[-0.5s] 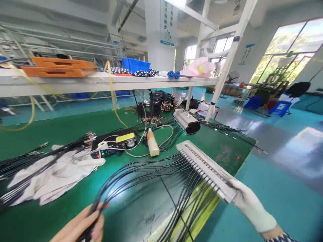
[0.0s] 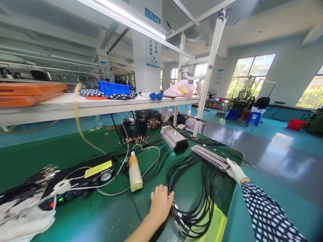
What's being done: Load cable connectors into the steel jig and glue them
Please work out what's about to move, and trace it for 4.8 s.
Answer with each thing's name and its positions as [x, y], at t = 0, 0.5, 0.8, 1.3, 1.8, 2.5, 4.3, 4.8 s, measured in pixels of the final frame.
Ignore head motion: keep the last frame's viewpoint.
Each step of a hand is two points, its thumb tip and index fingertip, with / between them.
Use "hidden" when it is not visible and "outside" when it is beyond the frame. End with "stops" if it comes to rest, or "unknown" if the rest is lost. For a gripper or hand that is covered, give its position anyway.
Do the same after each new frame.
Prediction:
slotted steel jig: [211, 158] [199, 150] [196, 154] stops
looped black cable bundle: [192, 195] [187, 185] stops
looped black cable bundle: [155, 161] [155, 161] [155, 161] [155, 161] [155, 161] [155, 161] hidden [175, 192]
silver UV curing lamp: [174, 138] [174, 138] [171, 137] [199, 139] [203, 147] [204, 146] [193, 148] [193, 148]
tape-wrapped glue bottle: [135, 173] [135, 173] [135, 173] [135, 173] [135, 173] [135, 173] [133, 166] [146, 165]
left hand: [173, 192]/[170, 196] [170, 192]/[168, 197] [170, 194]/[168, 199] [171, 191]/[169, 198] [170, 191]/[168, 200] [170, 191]/[168, 200] [124, 174]/[123, 172] [111, 228]/[126, 211]
right hand: [226, 156]/[223, 157] [197, 138]/[199, 136] [172, 130]/[174, 129] [200, 129]/[200, 129] [204, 137]/[204, 138] [204, 138]/[205, 137] unknown

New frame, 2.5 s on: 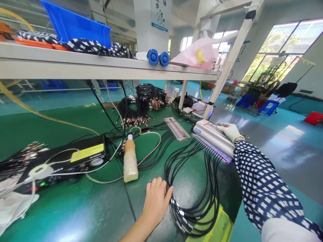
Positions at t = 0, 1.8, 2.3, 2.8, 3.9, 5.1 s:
slotted steel jig: [177, 128] hidden hidden outside outside outside
looped black cable bundle: [154, 149] hidden [173, 207] hidden outside hidden
silver UV curing lamp: [215, 137] [207, 144] stops
tape-wrapped glue bottle: [130, 160] [129, 153] [144, 153] stops
left hand: [170, 186]/[166, 195] [115, 164]/[116, 159] outside/[112, 215] unknown

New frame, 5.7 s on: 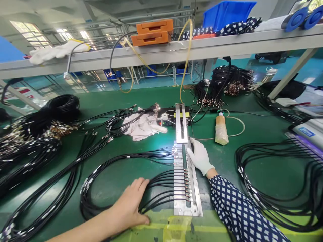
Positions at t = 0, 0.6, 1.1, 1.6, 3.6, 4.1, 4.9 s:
slotted steel jig: [186, 178] [187, 178] [186, 177] [187, 178] [179, 161] stops
looped black cable bundle: [126, 185] [127, 184] [126, 172] [127, 163] hidden hidden hidden
looped black cable bundle: [48, 188] [48, 188] [48, 188] [48, 188] [48, 188] [37, 181] [93, 192]
left hand: [146, 208]/[149, 179] [151, 198]/[145, 198] [145, 174]/[136, 178] [142, 169]/[145, 151] [155, 166]/[158, 164] [87, 153]/[83, 150] [95, 192]/[109, 181]

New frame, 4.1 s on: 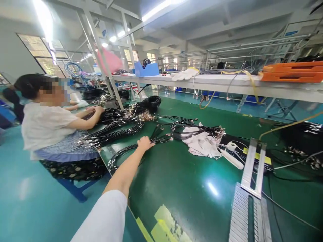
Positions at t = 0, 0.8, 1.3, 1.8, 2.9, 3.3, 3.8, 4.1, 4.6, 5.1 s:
slotted steel jig: [250, 218] [250, 218] outside outside outside outside outside outside outside outside
looped black cable bundle: [137, 147] [162, 180] [195, 200] [186, 194] [197, 193] [193, 194] [191, 197] [195, 195] [191, 197] [193, 196]
left hand: [157, 143]/[156, 139] [158, 180]/[167, 178] [212, 196]/[206, 190] [220, 207]/[216, 213] [232, 207]/[234, 213] [221, 205]/[232, 211] [228, 222]/[229, 225] [234, 214]/[235, 219] [214, 216]/[213, 217] [227, 218]/[230, 220]

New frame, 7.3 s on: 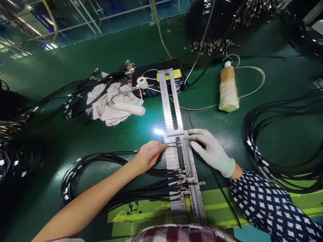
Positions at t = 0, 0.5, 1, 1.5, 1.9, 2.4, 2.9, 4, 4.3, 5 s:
slotted steel jig: [184, 175] [184, 178] [185, 183] [185, 180] [187, 176] [184, 179] [184, 176] [185, 180] [185, 179] [184, 178]
looped black cable bundle: [119, 180] [110, 187] [109, 190] [112, 185] [112, 184] [112, 184] [114, 180] [110, 188] [112, 184] [114, 182]
left hand: [161, 150]/[168, 147] [162, 149]/[169, 147] [163, 147]/[170, 146] [158, 151]/[168, 146] [160, 155]/[167, 145] [163, 164]/[163, 167] [166, 151]/[171, 148] [162, 162]/[167, 161] [160, 157]/[164, 153] [159, 158]/[168, 153]
right hand: [192, 141]/[187, 140] [193, 141]/[188, 141] [192, 141]/[188, 141] [187, 142]/[185, 133] [182, 137]/[180, 127] [188, 140]/[187, 130] [193, 138]/[190, 131] [193, 141]/[190, 136] stops

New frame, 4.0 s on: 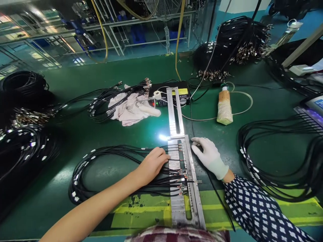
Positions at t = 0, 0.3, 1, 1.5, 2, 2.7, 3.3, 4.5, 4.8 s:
left hand: [167, 159]/[170, 159] [165, 155]/[168, 153] [164, 157]/[172, 153] [164, 168]/[165, 170] [165, 160]/[167, 163] [169, 157]/[175, 156] [163, 162]/[172, 156] [163, 164]/[172, 160] [166, 176]/[168, 174]
right hand: [194, 146]/[192, 141] [194, 145]/[191, 141] [193, 145]/[191, 141] [193, 147]/[191, 143] [193, 146]/[191, 143] [193, 146]/[190, 144] [193, 147]/[191, 146] [193, 150]/[191, 148] [194, 151]/[192, 149]

